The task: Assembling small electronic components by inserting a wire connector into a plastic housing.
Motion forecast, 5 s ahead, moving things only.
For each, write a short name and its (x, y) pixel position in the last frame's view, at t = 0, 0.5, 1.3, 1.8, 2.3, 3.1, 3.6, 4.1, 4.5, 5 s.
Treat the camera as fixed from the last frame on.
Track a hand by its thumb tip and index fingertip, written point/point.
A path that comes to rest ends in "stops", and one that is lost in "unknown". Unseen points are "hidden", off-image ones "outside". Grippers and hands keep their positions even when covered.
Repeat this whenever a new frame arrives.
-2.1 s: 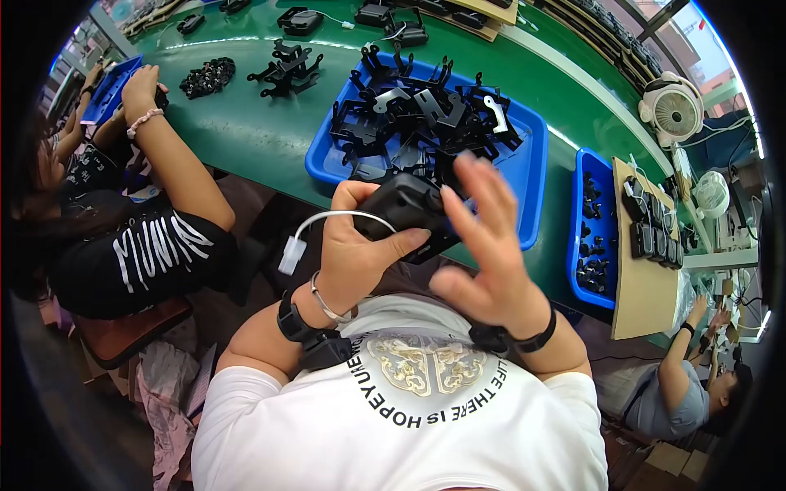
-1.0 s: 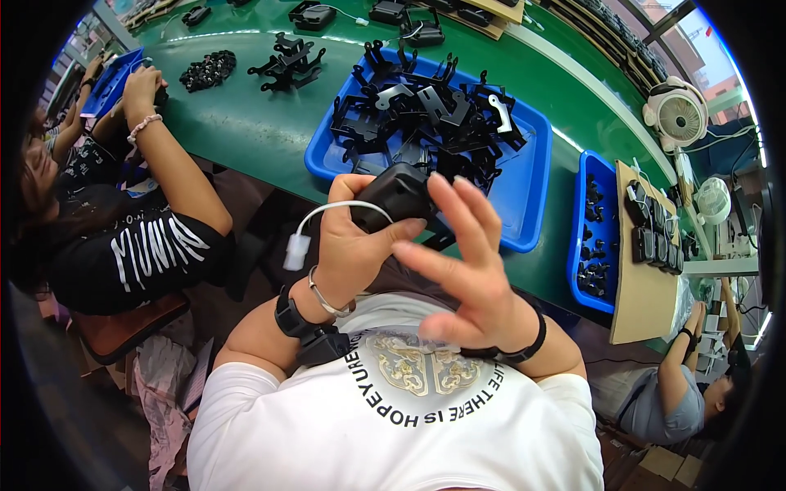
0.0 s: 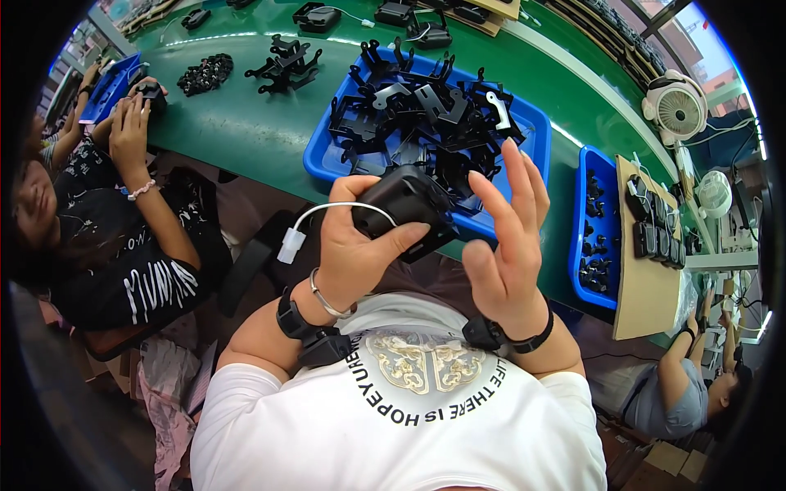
black plastic housing with white wire and bracket: (403, 209) (411, 214) (448, 211) (451, 277) (441, 306) (448, 235) (439, 232) (450, 236) (453, 230) (446, 238)
small black knob screw: hidden hidden hidden hidden hidden (543, 266) (481, 253) (488, 255) (499, 250) (490, 247)
left hand: (420, 229)/(380, 185) (433, 243)/(394, 189) (440, 247)/(419, 185) (448, 299)/(443, 236) (423, 323)/(457, 254) (432, 233)/(439, 164) (425, 220)/(416, 167) (440, 221)/(428, 173) (451, 231)/(444, 189) (451, 244)/(435, 200)
right hand: (449, 254)/(479, 179) (466, 259)/(485, 195) (475, 233)/(487, 197) (610, 214)/(613, 200) (609, 208)/(605, 200) (535, 279)/(540, 259) (479, 265)/(489, 249) (477, 267)/(494, 247) (485, 256)/(499, 243) (498, 249)/(490, 241)

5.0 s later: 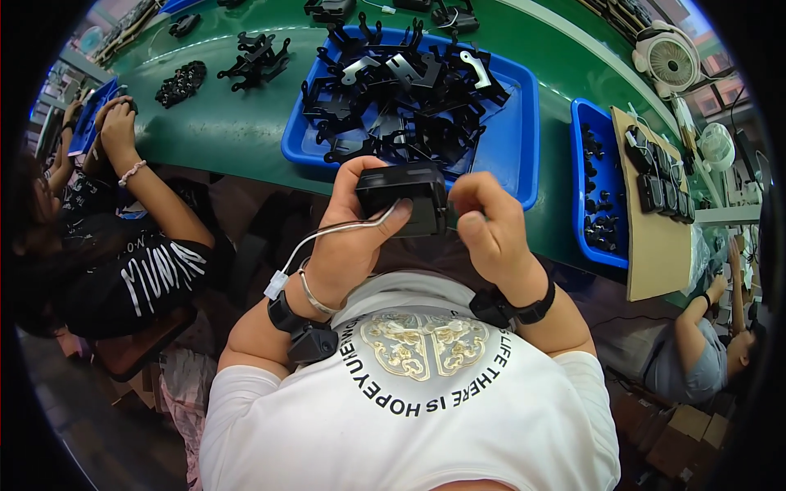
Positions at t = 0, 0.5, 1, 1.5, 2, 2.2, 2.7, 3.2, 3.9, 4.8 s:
black plastic housing with white wire and bracket: (403, 201) (421, 219) (410, 210) (407, 215) (384, 190) (367, 173) (364, 173) (357, 168) (355, 164) (381, 163)
small black knob screw: (452, 206) (468, 223) (459, 204) (455, 198) (429, 179) (409, 150) (403, 152) (396, 145) (391, 138) (418, 147)
left hand: (407, 206)/(388, 163) (421, 233)/(413, 183) (424, 233)/(409, 182) (423, 238)/(414, 183) (401, 212)/(376, 165) (382, 199)/(353, 154) (385, 196)/(357, 160) (376, 181)/(342, 152) (369, 181)/(339, 158) (395, 179)/(367, 152)
right hand: (458, 205)/(454, 202) (462, 222)/(471, 216) (462, 213)/(471, 200) (443, 215)/(461, 191) (422, 243)/(431, 153) (422, 262)/(430, 163) (420, 311)/(397, 224) (424, 276)/(436, 147) (401, 282)/(398, 162) (406, 243)/(428, 134)

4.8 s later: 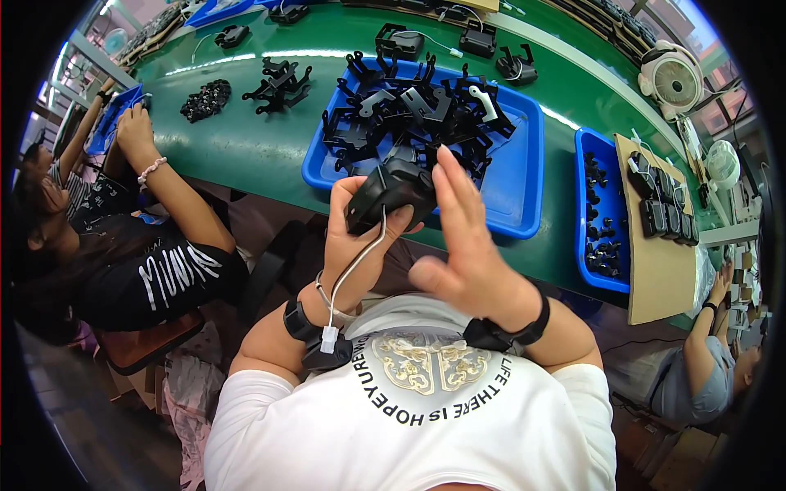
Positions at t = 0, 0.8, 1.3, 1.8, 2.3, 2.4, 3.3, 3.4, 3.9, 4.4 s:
black plastic housing with white wire and bracket: (393, 193) (447, 222) (443, 218) (452, 212) (472, 195) (485, 177) (478, 160) (475, 157) (514, 126) (598, 100)
small black knob screw: (426, 179) (492, 227) hidden hidden hidden hidden hidden hidden hidden hidden
left hand: (405, 209)/(381, 182) (435, 239)/(428, 174) (408, 207)/(419, 175) (411, 200)/(425, 171) (435, 182)/(443, 147) (455, 163)/(459, 130) (449, 143)/(454, 116) (444, 139)/(450, 114) (453, 158)/(460, 123) (385, 267)/(388, 260)
right hand: (414, 266)/(436, 167) (485, 245)/(484, 185) (486, 240)/(489, 186) (491, 232)/(495, 184) (522, 202)/(521, 160) (538, 182)/(531, 148) (527, 152)/(515, 126) (523, 152)/(510, 123) (569, 115)/(550, 97) (615, 98)/(609, 99)

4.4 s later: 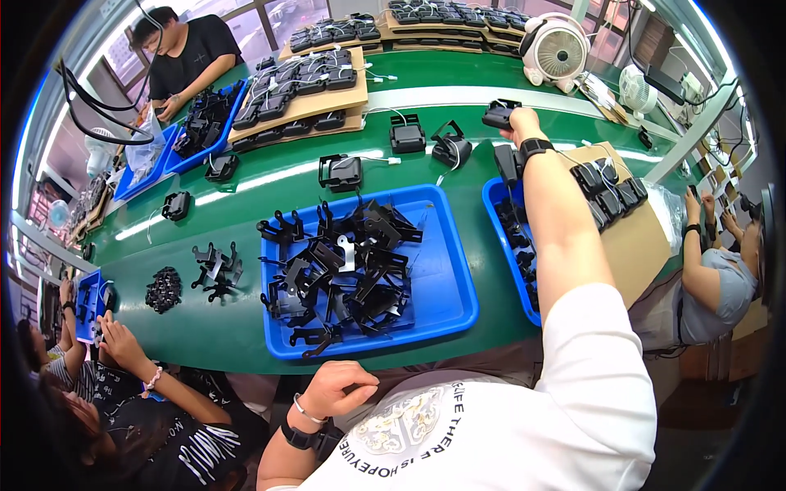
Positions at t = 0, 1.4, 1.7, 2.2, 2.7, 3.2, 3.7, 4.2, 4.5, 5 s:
black plastic housing with white wire and bracket: (501, 115) (525, 150) stops
black plastic housing with white wire: (598, 215) (598, 215) (589, 219) (582, 230) (521, 308) (379, 363) (337, 396) (336, 397) (339, 386) (354, 383)
black U-shaped metal bracket: hidden hidden hidden hidden hidden hidden hidden (378, 281) (410, 274) (411, 390)
left hand: (374, 390)/(374, 385) (363, 384)/(366, 382) (360, 380)/(363, 377) (367, 380)/(371, 378) (418, 405)/(423, 359) (372, 363)/(366, 324) (331, 402)/(328, 368) (333, 404)/(332, 370) (330, 382)/(330, 353) (342, 380)/(339, 341)
right hand: (514, 107)/(510, 110) (593, 220)/(596, 202) (584, 228)/(596, 200) (576, 244)/(591, 205) (518, 313)/(536, 243) (419, 353)/(412, 309) (403, 295)/(400, 274) (393, 281)/(387, 276) (421, 304)/(420, 280) (429, 396)/(412, 413)

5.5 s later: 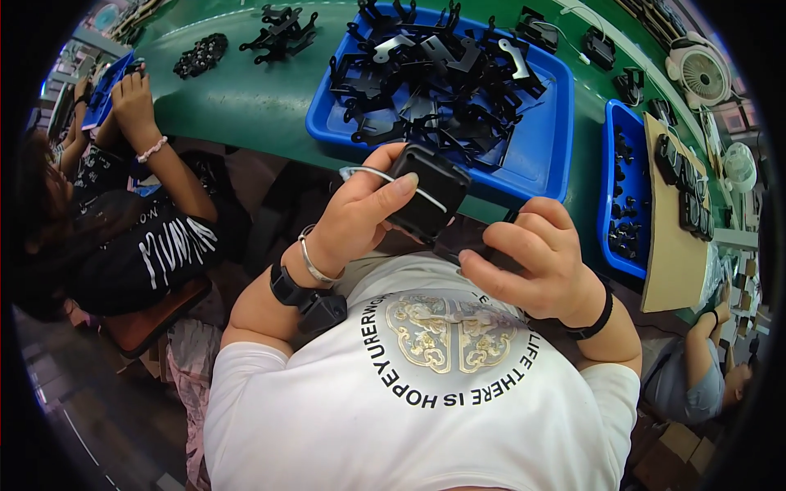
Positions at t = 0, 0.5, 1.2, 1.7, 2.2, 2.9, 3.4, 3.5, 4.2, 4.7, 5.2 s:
black plastic housing with white wire: (425, 191) (429, 192) (426, 147) (408, 164) (427, 166) (432, 176) (438, 184) (439, 183) (437, 191) (442, 195) (453, 196)
black U-shaped metal bracket: (476, 242) (479, 204) (441, 204) (414, 203) (426, 217) (442, 231) (447, 240) (446, 237) (440, 244) (443, 248) (452, 249)
small black knob screw: hidden hidden hidden hidden hidden (553, 227) (492, 202) (490, 204) (488, 205) (489, 211) (500, 208)
left hand: (407, 173)/(420, 146) (412, 158)/(430, 156) (408, 162)/(406, 122) (403, 163)/(394, 118) (422, 171)/(416, 125) (440, 201)/(424, 129) (446, 212)/(430, 139) (448, 210)/(430, 138) (444, 210)/(430, 143) (453, 217)/(443, 153) (462, 218)/(450, 153)
right hand: (485, 265)/(472, 263) (467, 262)/(466, 246) (427, 227)/(425, 214) (627, 170)/(637, 161) (616, 177)/(620, 170) (543, 237)/(561, 205) (486, 219)/(505, 190) (485, 221)/(504, 191) (479, 221)/(499, 195) (483, 225)/(502, 201) (491, 226)/(508, 204)

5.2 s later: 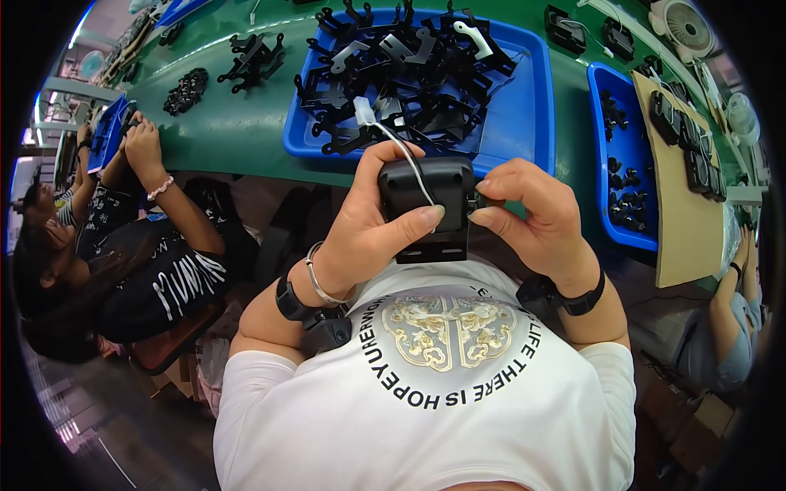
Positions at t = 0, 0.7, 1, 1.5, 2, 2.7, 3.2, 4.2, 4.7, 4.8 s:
black plastic housing with white wire: (426, 196) (432, 192) (427, 180) (431, 185) (416, 188) (412, 171) (441, 188) (407, 163) (400, 158) (401, 160)
black U-shaped metal bracket: (432, 250) (442, 241) (440, 230) (444, 232) (432, 239) (424, 223) (459, 235) (459, 183) (443, 182) (440, 182)
small black knob screw: (478, 200) (483, 190) (479, 179) (483, 181) (467, 188) (461, 181) (486, 184) (435, 140) stops
left hand: (437, 218)/(418, 153) (444, 214)/(421, 150) (440, 197)/(418, 140) (440, 205)/(417, 143) (426, 214)/(403, 152) (423, 194)/(390, 133) (445, 220)/(435, 158) (428, 195)/(396, 144) (418, 186)/(379, 134) (419, 185)/(380, 135)
right hand: (472, 220)/(485, 196) (484, 183)/(485, 191) (479, 177)/(485, 176) (482, 186)/(486, 191) (460, 189)/(476, 190) (454, 196)/(462, 162) (467, 222)/(472, 159) (449, 253)/(443, 163) (434, 247)/(436, 150) (432, 248)/(433, 149)

